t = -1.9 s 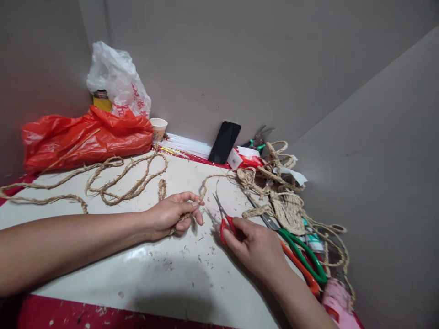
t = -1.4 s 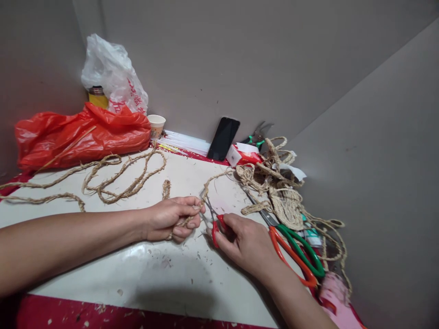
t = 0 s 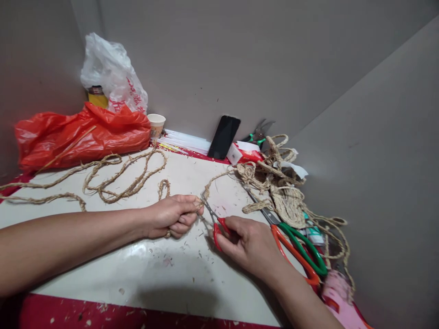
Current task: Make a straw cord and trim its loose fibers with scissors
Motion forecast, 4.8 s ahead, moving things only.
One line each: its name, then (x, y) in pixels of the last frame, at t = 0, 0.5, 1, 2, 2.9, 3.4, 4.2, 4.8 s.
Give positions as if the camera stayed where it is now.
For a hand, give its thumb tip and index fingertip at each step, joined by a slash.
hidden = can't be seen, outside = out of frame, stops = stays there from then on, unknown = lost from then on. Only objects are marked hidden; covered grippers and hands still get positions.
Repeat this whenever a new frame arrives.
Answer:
small red-handled scissors: (216, 223) (220, 221) (211, 232) (210, 242) (200, 251) (245, 211) (263, 205) (281, 201)
long braided straw cord: (202, 198) (202, 199) (206, 198) (211, 214) (211, 223) (206, 234) (219, 231) (223, 233)
left hand: (201, 208)/(200, 212) (201, 205)/(200, 210) (210, 215)/(212, 212) (218, 230)/(203, 238) (216, 237)/(208, 242) (198, 234)/(194, 241) (219, 234)/(217, 235) (222, 239)/(215, 256)
right hand: (218, 231)/(232, 244) (223, 229)/(241, 248) (212, 240)/(223, 255) (226, 249)/(202, 274) (201, 244)/(202, 251) (239, 206)/(236, 216) (246, 205)/(249, 208) (263, 200)/(265, 204)

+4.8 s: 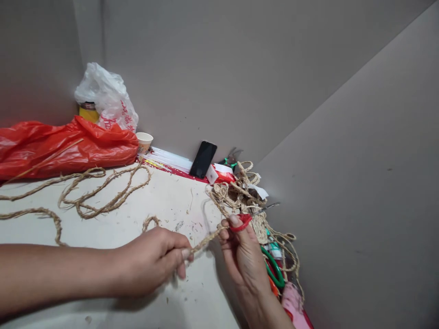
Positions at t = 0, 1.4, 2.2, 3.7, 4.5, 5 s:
small red-handled scissors: (244, 219) (200, 248) (198, 249) (212, 225) (205, 240) (200, 237)
long braided straw cord: (198, 248) (188, 224) (184, 225) (193, 243) (181, 220) (185, 225)
left hand: (195, 253)/(189, 270) (187, 233)/(184, 249) (183, 229)/(184, 236) (193, 247)/(196, 255) (189, 230)/(183, 223) (189, 238)/(188, 220)
right hand: (231, 218)/(233, 221) (204, 262)/(216, 269) (202, 257)/(214, 272) (201, 228)/(199, 237) (204, 251)/(212, 259) (202, 249)/(210, 252)

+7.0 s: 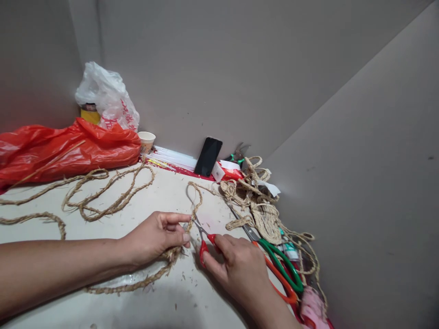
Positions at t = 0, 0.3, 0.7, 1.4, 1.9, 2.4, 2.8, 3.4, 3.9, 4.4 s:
small red-handled scissors: (204, 239) (206, 238) (218, 234) (240, 218) (246, 220) (233, 223) (221, 241) (210, 244) (212, 242) (229, 234)
long braided straw cord: (189, 226) (188, 226) (188, 224) (197, 244) (204, 243) (202, 245) (191, 223) (192, 222) (194, 224) (190, 217)
left hand: (197, 237)/(193, 220) (195, 233)/(193, 219) (194, 234)/(193, 217) (192, 258)/(196, 256) (197, 254)/(197, 261) (198, 247)/(204, 246) (191, 225)/(200, 226) (189, 225)/(195, 222) (190, 227)/(196, 225) (188, 220)/(195, 218)
right hand: (208, 248)/(215, 255) (209, 246)/(220, 260) (214, 242)/(223, 260) (226, 223)/(227, 231) (232, 224)/(234, 230) (223, 224)/(223, 233) (221, 251)/(233, 265) (213, 253)/(225, 271) (216, 256)/(232, 269) (227, 247)/(241, 262)

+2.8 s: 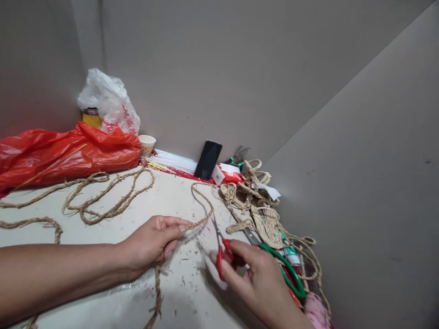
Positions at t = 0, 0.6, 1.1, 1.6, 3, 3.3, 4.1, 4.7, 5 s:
small red-handled scissors: (221, 245) (209, 248) (212, 247) (229, 238) (227, 254) (248, 243) (229, 234) (205, 250) (203, 250)
long braided straw cord: (191, 227) (192, 226) (193, 228) (189, 221) (193, 230) (193, 229) (196, 247) (189, 228) (189, 229)
left hand: (190, 228)/(199, 230) (188, 228)/(194, 226) (189, 230)/(196, 228) (187, 223)/(194, 222) (186, 231)/(192, 232) (186, 229)/(191, 230) (193, 251)/(197, 258) (192, 236)/(193, 235) (192, 238)/(195, 244)
right hand: (220, 255)/(233, 270) (213, 258)/(225, 276) (216, 261)/(232, 274) (227, 251)/(241, 267) (228, 264)/(249, 277) (235, 253)/(236, 265) (222, 238)/(203, 242) (209, 263)/(217, 265) (207, 261)/(217, 266)

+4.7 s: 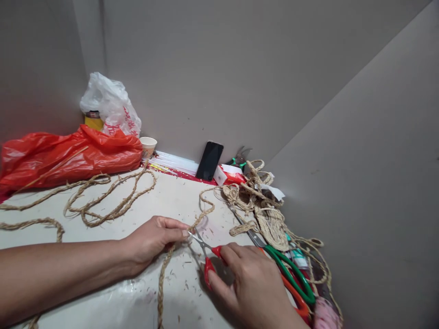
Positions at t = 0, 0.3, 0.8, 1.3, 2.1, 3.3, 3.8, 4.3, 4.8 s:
small red-handled scissors: (208, 252) (206, 252) (205, 254) (212, 233) (255, 216) (186, 225) (187, 230) stops
long braided straw cord: (191, 229) (191, 230) (188, 228) (196, 248) (211, 242) (174, 208) (176, 212) stops
left hand: (194, 237)/(196, 237) (195, 240)/(197, 246) (195, 237)/(194, 245) (204, 257)/(205, 268) (199, 250)/(201, 258) (174, 215)/(174, 213) (175, 215)/(176, 214) stops
right hand: (213, 266)/(221, 268) (211, 264)/(221, 269) (208, 263)/(219, 279) (203, 238)/(196, 246) (244, 212)/(245, 218) (189, 232)/(199, 235) (190, 236)/(200, 248) (191, 237)/(202, 253) (193, 240)/(207, 255)

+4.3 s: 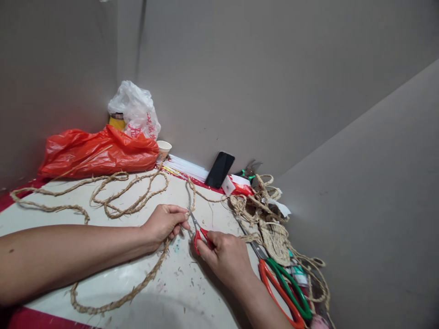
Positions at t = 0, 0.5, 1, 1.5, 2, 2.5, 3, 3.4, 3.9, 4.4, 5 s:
small red-handled scissors: (198, 231) (200, 232) (217, 216) (238, 217) (241, 217) (237, 220) (204, 226) (203, 229) (200, 228) (212, 222) (203, 227)
long braided straw cord: (189, 214) (189, 215) (200, 222) (207, 234) (203, 233) (195, 212) (192, 212) (191, 211) (191, 211) (186, 212) (190, 216)
left hand: (188, 216)/(189, 215) (188, 219)/(190, 218) (199, 226)/(201, 228) (205, 231)/(201, 241) (201, 230)/(201, 239) (195, 217)/(195, 213) (193, 214)/(193, 211) (194, 215)/(191, 212) (195, 216)/(192, 213) (192, 209)/(190, 204) (197, 214)/(193, 217)
right hand: (201, 239)/(210, 254) (203, 241)/(215, 257) (210, 217)/(203, 226) (230, 213)/(231, 225) (233, 214)/(233, 226) (228, 222)/(230, 230) (207, 236)/(214, 236) (205, 237)/(213, 244) (202, 237)/(211, 246) (213, 231)/(218, 240) (206, 237)/(212, 241)

